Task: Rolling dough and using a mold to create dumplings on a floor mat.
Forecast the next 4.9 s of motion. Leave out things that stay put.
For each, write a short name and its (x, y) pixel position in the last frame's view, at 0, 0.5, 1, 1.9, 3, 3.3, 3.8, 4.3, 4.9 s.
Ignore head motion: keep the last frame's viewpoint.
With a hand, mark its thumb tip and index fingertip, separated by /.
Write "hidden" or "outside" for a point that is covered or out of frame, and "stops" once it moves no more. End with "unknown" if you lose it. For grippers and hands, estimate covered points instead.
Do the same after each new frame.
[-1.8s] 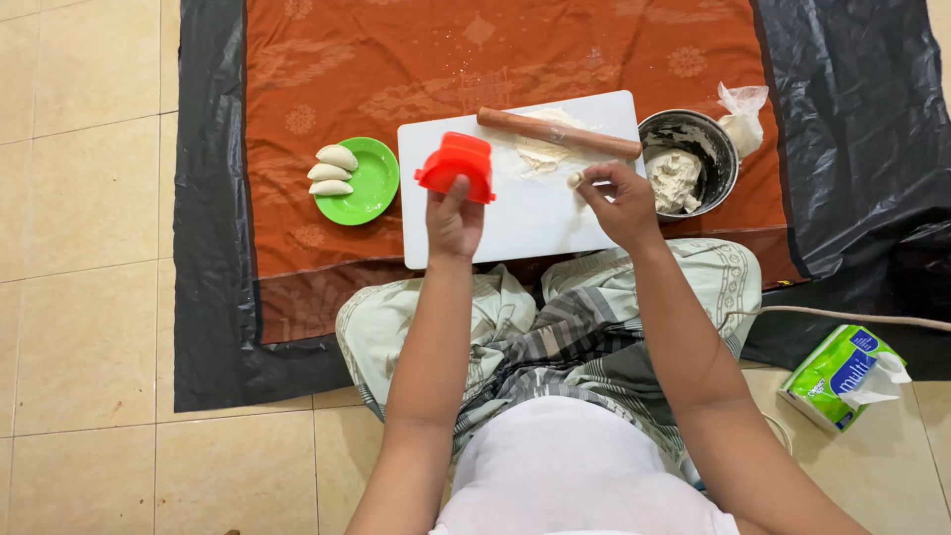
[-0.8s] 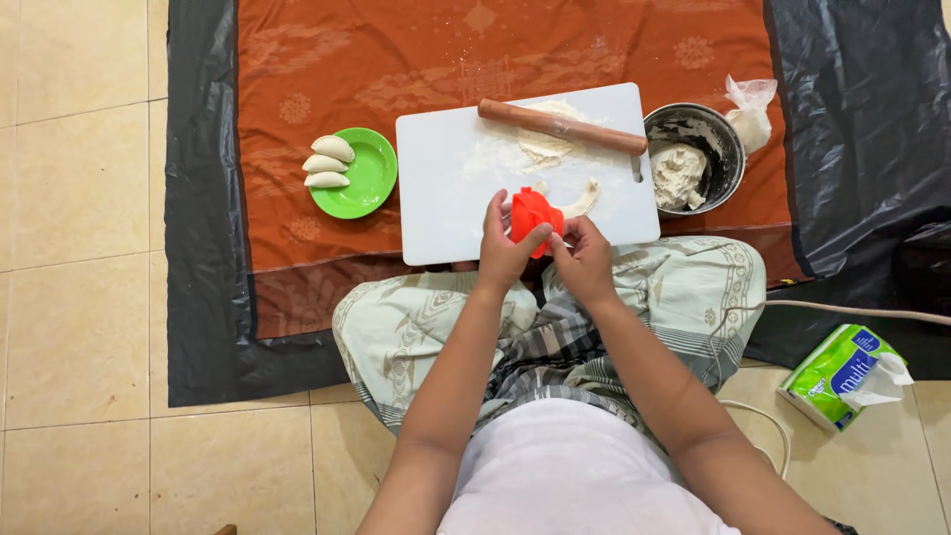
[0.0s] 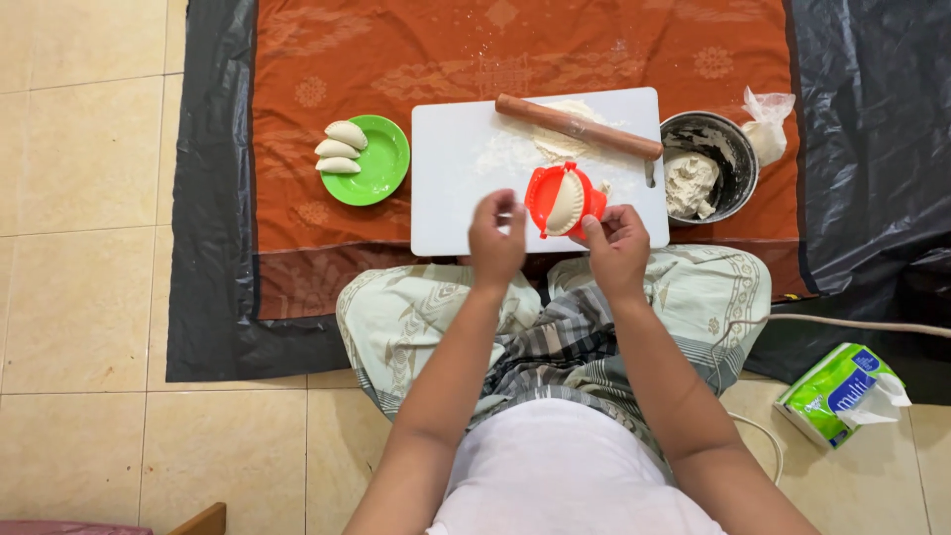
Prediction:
red dumpling mold: (563, 201) (550, 214) (519, 206) (497, 189) (494, 189) (494, 184) (493, 180) (497, 181) (477, 160)
crimped white dumpling: (565, 204) (542, 209) (495, 216) (332, 138) (357, 136) (351, 126) (362, 126) (358, 134) (358, 134)
small piece of dough: (603, 190) (603, 190) (603, 190) (603, 190) (603, 190) (603, 190) (603, 190) (603, 190) (573, 215)
left hand: (521, 207)/(513, 193) (566, 229)/(545, 192) (510, 205)/(504, 192) (341, 143)/(326, 140) (380, 139)/(358, 148) (362, 127)/(350, 138) (357, 122)/(353, 120) (336, 117)/(332, 118) (463, 171)/(454, 159)
right hand: (591, 217)/(599, 221) (568, 227)/(577, 225) (542, 217)/(549, 213) (546, 222)/(551, 212) (538, 223)/(543, 212) (540, 224)/(542, 213) (540, 222)/(542, 210) (542, 222)/(545, 211) (588, 219)/(599, 206)

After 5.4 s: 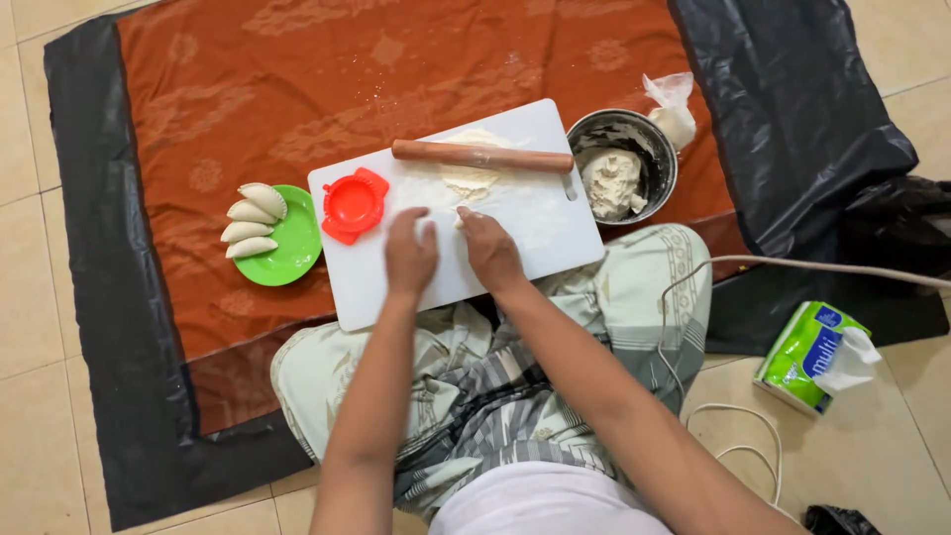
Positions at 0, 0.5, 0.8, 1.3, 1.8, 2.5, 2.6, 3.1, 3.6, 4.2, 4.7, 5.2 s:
small piece of dough: (462, 218) (479, 235) stops
left hand: (430, 224)/(426, 211) (495, 251)/(476, 216) (487, 245)/(475, 222) stops
right hand: (464, 226)/(459, 209) (626, 175)/(637, 159) (598, 211)/(631, 160) (613, 212)/(630, 172) (599, 192)/(610, 163) (602, 174)/(613, 160) (604, 169)/(609, 159) (623, 165)/(622, 142) (611, 173)/(618, 154) (630, 188)/(633, 172) (621, 185)/(626, 165) (624, 172)/(624, 151)

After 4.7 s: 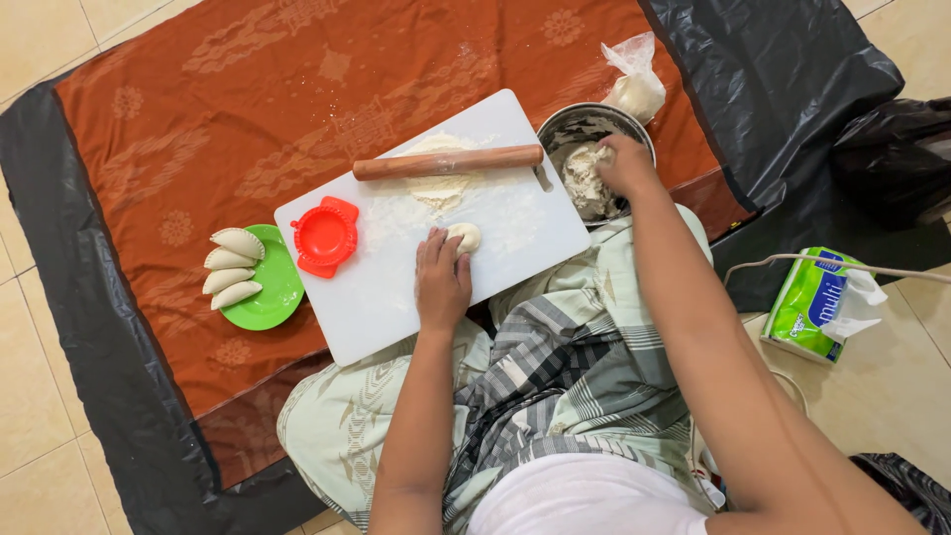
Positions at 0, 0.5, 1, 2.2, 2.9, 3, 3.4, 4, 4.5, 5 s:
small piece of dough: (465, 238) (466, 236) (465, 236) (463, 237) (463, 236) (462, 236) (463, 239) (462, 235) (457, 231) (443, 235)
pinch of dough: hidden hidden hidden hidden hidden hidden hidden (608, 162) (530, 211) hidden
left hand: (469, 254)/(460, 237) (469, 253)/(460, 236) (470, 254)/(460, 236) (470, 255)/(459, 236) (470, 255)/(459, 236) (469, 256)/(458, 236) (470, 256)/(459, 237) (463, 252)/(452, 234) (455, 249)/(434, 228) (447, 262)/(425, 228)
right hand: (597, 170)/(598, 149) (597, 156)/(595, 136) (604, 173)/(598, 142) (598, 159)/(588, 150) (593, 166)/(588, 162) (592, 166)/(591, 155) (593, 174)/(592, 180) (607, 158)/(603, 151) (537, 186)/(527, 187) (445, 242)/(437, 219)

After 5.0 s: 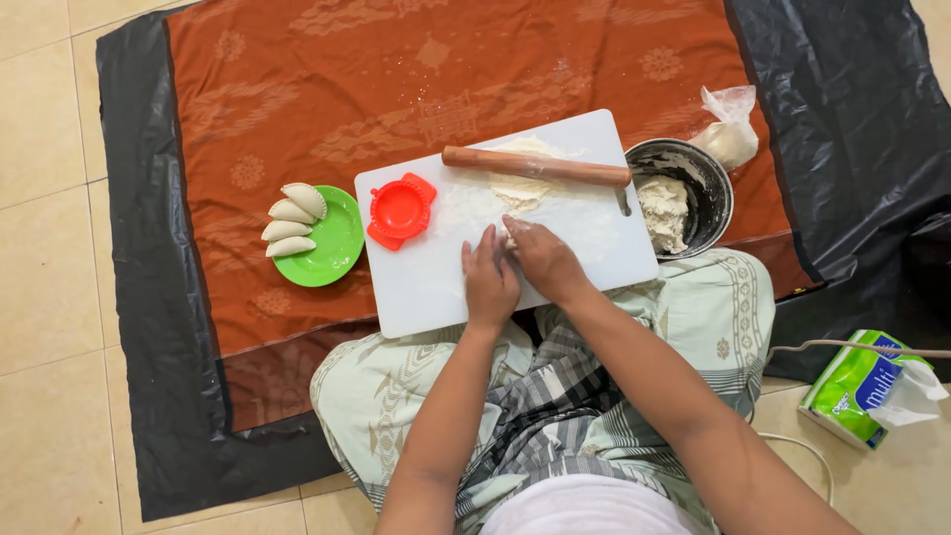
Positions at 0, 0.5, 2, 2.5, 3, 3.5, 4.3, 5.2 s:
small piece of dough: (507, 238) (510, 254) (490, 273) (506, 273) (507, 277) (508, 264) (482, 280) (506, 280)
left hand: (505, 265)/(492, 228) (495, 248)/(483, 236) (509, 257)/(490, 252) (527, 260)/(504, 250) (501, 250)/(503, 256) (501, 249)/(513, 243) (451, 248)/(477, 256) (486, 247)/(496, 269)
right hand: (509, 245)/(506, 221) (513, 258)/(514, 230) (588, 234)/(585, 227) (510, 283)/(514, 276) (510, 282)/(515, 273) (507, 275)/(512, 261) (501, 290)/(503, 287) (507, 290)/(509, 272)

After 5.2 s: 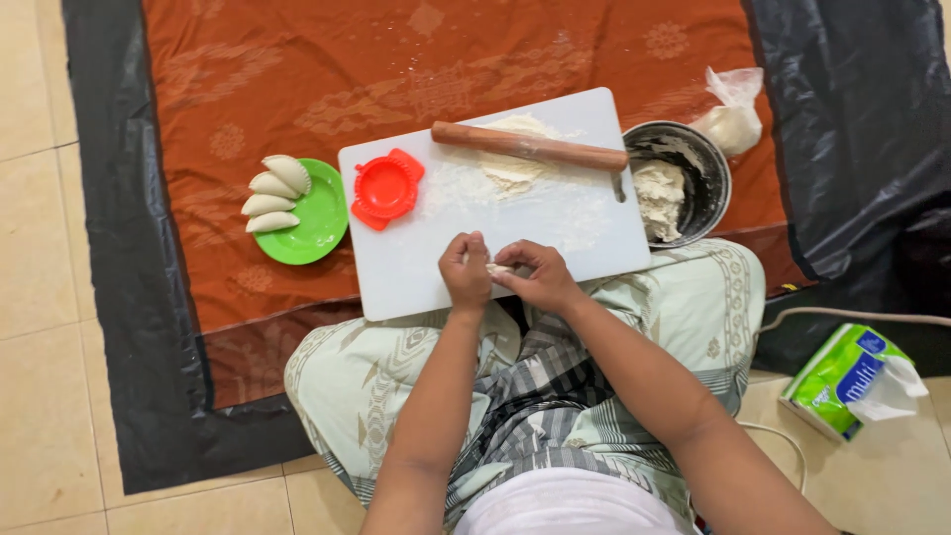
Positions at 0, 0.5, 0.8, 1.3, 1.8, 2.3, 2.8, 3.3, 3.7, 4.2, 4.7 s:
small piece of dough: (495, 267) (482, 251) (493, 238) (503, 237) (508, 236) (500, 240) (502, 239) (489, 230) (491, 239) stops
pinch of dough: hidden hidden hidden hidden hidden hidden hidden (537, 230) (677, 159) hidden hidden
left hand: (476, 233)/(485, 257) (463, 224)/(476, 238) (507, 241)/(499, 222) (500, 242)/(497, 218) (498, 243)/(499, 217) (504, 244)/(494, 220) (504, 240)/(488, 219) (496, 245)/(474, 214) (499, 251)/(481, 221) (510, 253)/(484, 219) (495, 238)/(496, 223)
right hand: (495, 279)/(498, 261) (488, 273)/(490, 264) (503, 254)/(511, 245) (507, 251)/(512, 234) (508, 248)/(517, 232) (514, 241)/(514, 237) (520, 243)/(522, 232) (530, 234)/(534, 215) (667, 167)/(690, 152) (665, 199)/(658, 189) (625, 201)/(630, 198)

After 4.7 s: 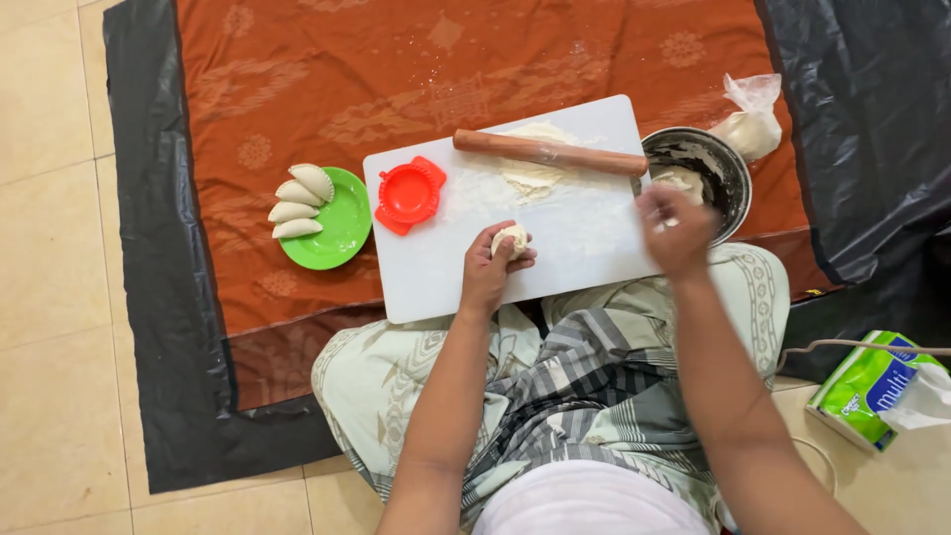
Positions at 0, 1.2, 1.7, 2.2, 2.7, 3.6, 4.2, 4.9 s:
small piece of dough: (510, 241) (534, 233) (527, 242) (537, 239) (537, 238) (522, 238) (533, 244) (524, 234)
left hand: (509, 237)/(510, 222) (532, 255)/(523, 226) (542, 252)/(519, 231) (552, 258)/(520, 223) (554, 257)/(526, 218) (536, 240)/(528, 242) (512, 239)/(511, 238) (530, 246)/(512, 222)
right hand: (639, 198)/(644, 194) (533, 232)/(542, 221) (526, 253)/(527, 233) (540, 233)/(543, 217) (566, 221)/(561, 184) (533, 255)/(534, 221) (530, 255)/(535, 221) (542, 237)/(562, 193)

